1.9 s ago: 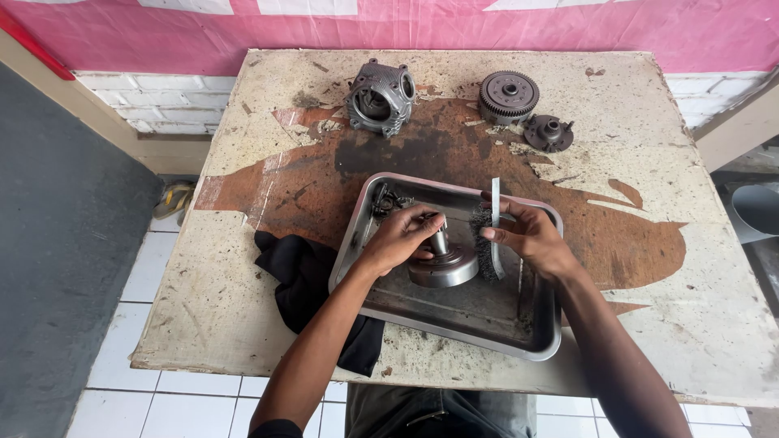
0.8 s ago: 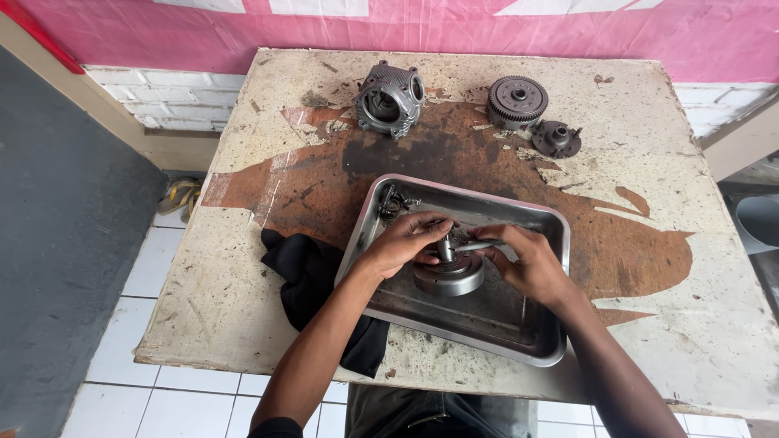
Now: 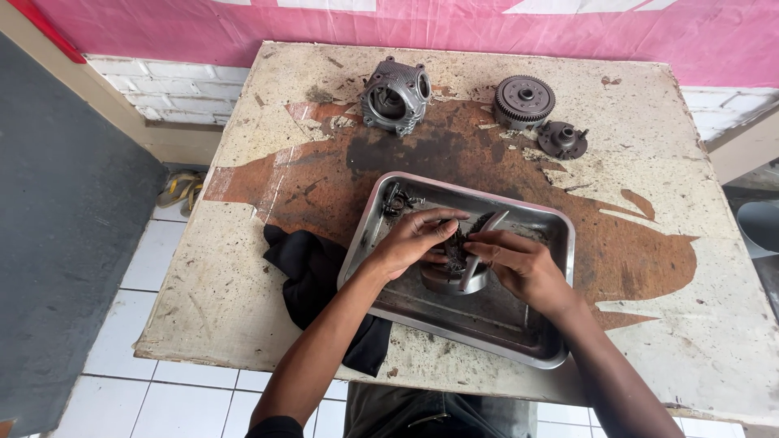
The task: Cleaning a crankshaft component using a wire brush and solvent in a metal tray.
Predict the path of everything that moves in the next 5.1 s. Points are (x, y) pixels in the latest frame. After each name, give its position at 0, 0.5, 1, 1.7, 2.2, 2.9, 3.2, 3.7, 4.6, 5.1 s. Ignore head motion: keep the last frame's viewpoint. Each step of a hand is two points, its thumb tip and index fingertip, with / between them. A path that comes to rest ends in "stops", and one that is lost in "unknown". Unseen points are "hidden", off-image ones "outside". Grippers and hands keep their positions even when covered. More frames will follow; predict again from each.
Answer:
grey-handled wire brush: (480, 249) (478, 251) (478, 250) (485, 239) (479, 247) (469, 250) (498, 226) (498, 238) (481, 241) (473, 250)
right hand: (488, 254)/(469, 248) (482, 253)/(470, 248) (487, 250)/(472, 247) (496, 242)/(478, 238) (482, 247)/(467, 245) (478, 250)/(465, 246) (505, 228)/(492, 227) (502, 229)/(494, 218) (486, 246)/(474, 241) (484, 250)/(471, 247)

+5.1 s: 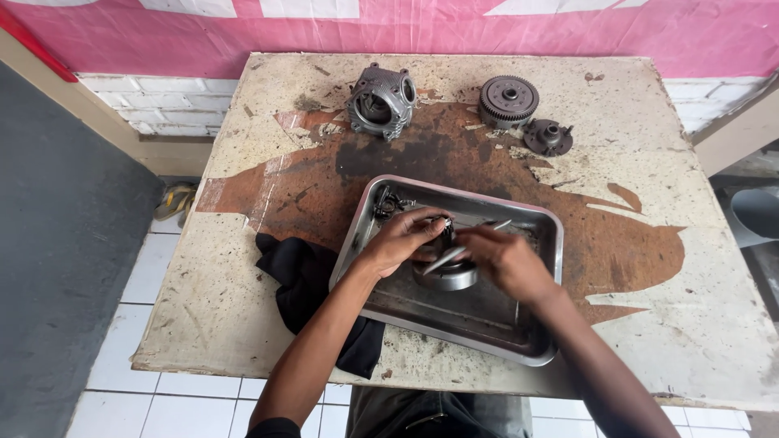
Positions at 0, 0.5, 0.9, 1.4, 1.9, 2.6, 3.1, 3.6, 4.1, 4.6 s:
grey-handled wire brush: (461, 249) (473, 238) (459, 249) (468, 246) (465, 246) (466, 240) (464, 241) (464, 244) (471, 244) (485, 233)
right hand: (473, 248)/(460, 246) (481, 241)/(469, 238) (471, 246)/(460, 242) (476, 250)/(462, 245) (472, 244)/(460, 240) (478, 241)/(460, 235) (472, 244)/(459, 238) (476, 239)/(463, 237) (482, 241)/(464, 240) (479, 236)/(476, 229)

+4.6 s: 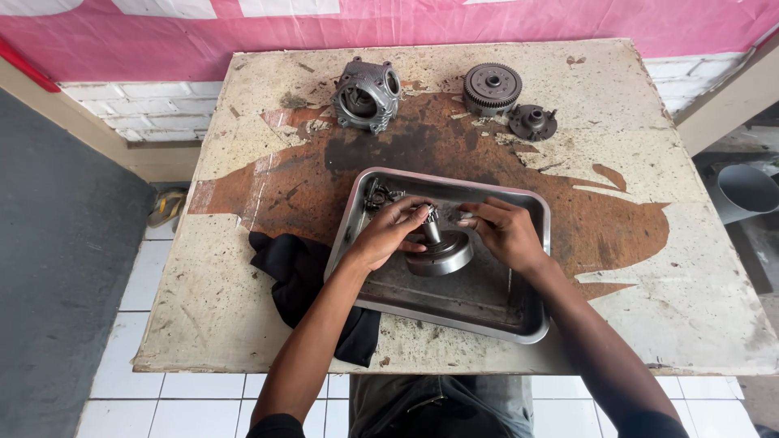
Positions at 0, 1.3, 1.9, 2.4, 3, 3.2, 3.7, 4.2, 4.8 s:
steel clutch drum with geared shaft: (438, 249) (444, 236) (451, 202) stops
grey-handled wire brush: (471, 218) (466, 191) (480, 169) (436, 201) (427, 212) (432, 201) (420, 212) (416, 209) (412, 207)
left hand: (428, 208)/(435, 201) (449, 223)/(446, 207) (425, 201)/(425, 196) (432, 246)/(434, 217) (438, 249)/(428, 209) (433, 247)/(428, 213) (419, 246)/(408, 221) stops
right hand: (466, 221)/(463, 215) (479, 207)/(476, 171) (481, 204)/(490, 159) (456, 238)/(449, 207) (452, 244)/(445, 216) (453, 239)/(450, 214) (444, 245)/(431, 212) (448, 248)/(434, 211) (443, 243)/(422, 207)

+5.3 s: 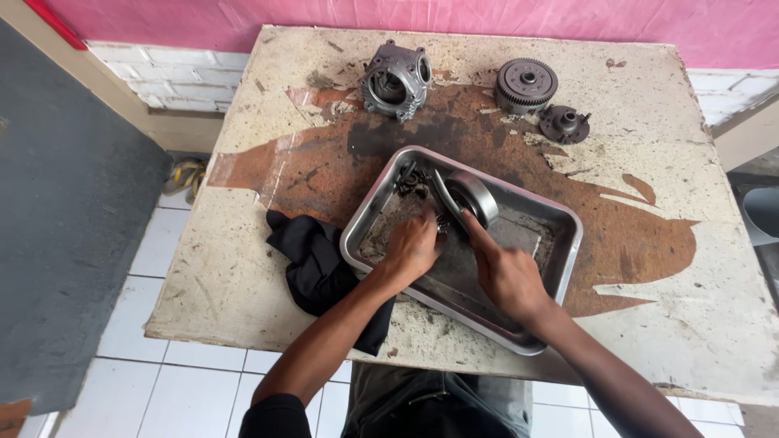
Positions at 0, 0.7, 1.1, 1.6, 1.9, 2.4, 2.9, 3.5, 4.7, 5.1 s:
steel clutch drum with geared shaft: (469, 200) (459, 194) (461, 210) (458, 204) (455, 211) (468, 209) (464, 206) (459, 203) (467, 221) (466, 221)
grey-handled wire brush: (452, 207) (439, 198) (441, 216) (440, 214) (433, 213) (444, 214) (444, 206) (429, 188) (444, 230) (443, 226)
left hand: (439, 239)/(426, 208) (445, 239)/(428, 212) (433, 248)/(428, 231) (441, 241)/(426, 226) (433, 249)/(421, 232) (438, 243)/(429, 234) (438, 244)/(431, 241) (438, 243)/(428, 230) (434, 251)/(426, 248) (434, 251)/(429, 246)
right hand: (477, 249)/(460, 212) (461, 237)/(446, 205) (466, 250)/(449, 219) (465, 248)/(445, 217) (457, 248)/(440, 217) (465, 250)/(449, 217) (467, 249)/(450, 215) (455, 232)/(438, 198) (464, 265)/(448, 233) (462, 262)/(448, 228)

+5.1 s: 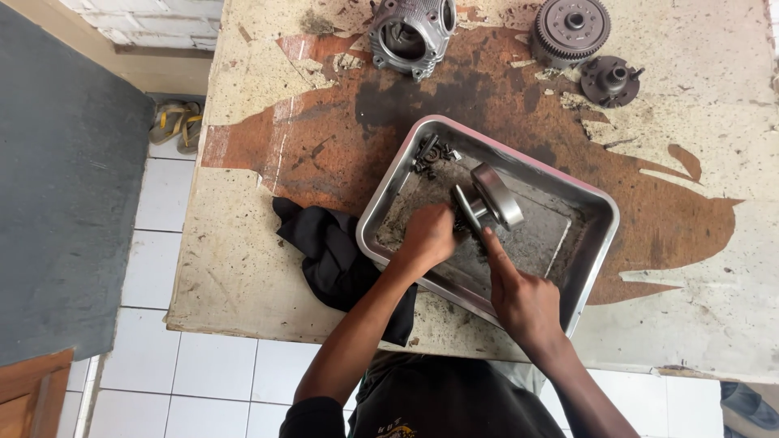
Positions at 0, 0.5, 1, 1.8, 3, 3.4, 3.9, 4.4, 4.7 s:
grey-handled wire brush: (473, 221) (464, 212) (462, 193) (474, 212) (476, 224) (475, 215) (481, 224) (486, 231) (456, 173)
left hand: (456, 230)/(450, 223) (459, 227)/(454, 216) (460, 234)/(453, 226) (458, 230)/(451, 220) (458, 231)/(452, 222) (459, 229)/(458, 219) (463, 230)/(459, 219) (463, 231)/(459, 223) (475, 225)/(457, 233)
right hand: (493, 263)/(480, 226) (485, 258)/(472, 220) (481, 239)/(470, 203) (485, 258)/(476, 220) (500, 269)/(484, 232) (497, 267)/(482, 227) (498, 269)/(485, 230) (505, 273)/(489, 236) (487, 221)/(469, 187)

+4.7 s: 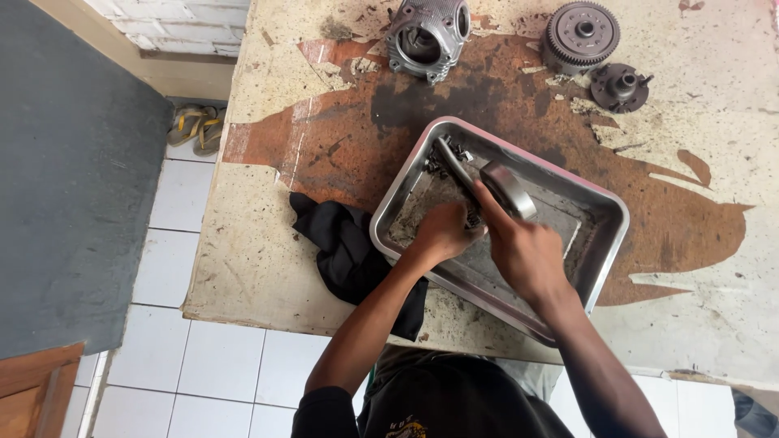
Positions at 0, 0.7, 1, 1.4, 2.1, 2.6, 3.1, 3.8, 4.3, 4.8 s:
steel clutch drum with geared shaft: (506, 193) (507, 207) (508, 209) (506, 205) (506, 207) (506, 205) (501, 204) (520, 219) (523, 217) (516, 210)
grey-handled wire brush: (461, 176) (516, 244) (484, 217) (491, 228) (511, 232) (487, 230) (473, 211) (539, 260) (529, 254) (512, 240)
left hand: (480, 229)/(462, 237) (480, 234)/(465, 226) (477, 239)/(467, 223) (470, 239)/(464, 229) (475, 239)/(460, 225) (468, 238)/(461, 229) (470, 234)/(466, 215) (468, 219)/(473, 207) (473, 218)/(479, 213) (471, 218)/(473, 208)
right hand: (491, 223)/(473, 190) (541, 290)/(537, 256) (512, 259)/(495, 223) (515, 272)/(497, 236) (536, 279)/(531, 246) (512, 277)/(493, 242) (497, 262)/(483, 225) (553, 313)/(560, 276) (542, 308)/(549, 274) (529, 291)/(531, 255)

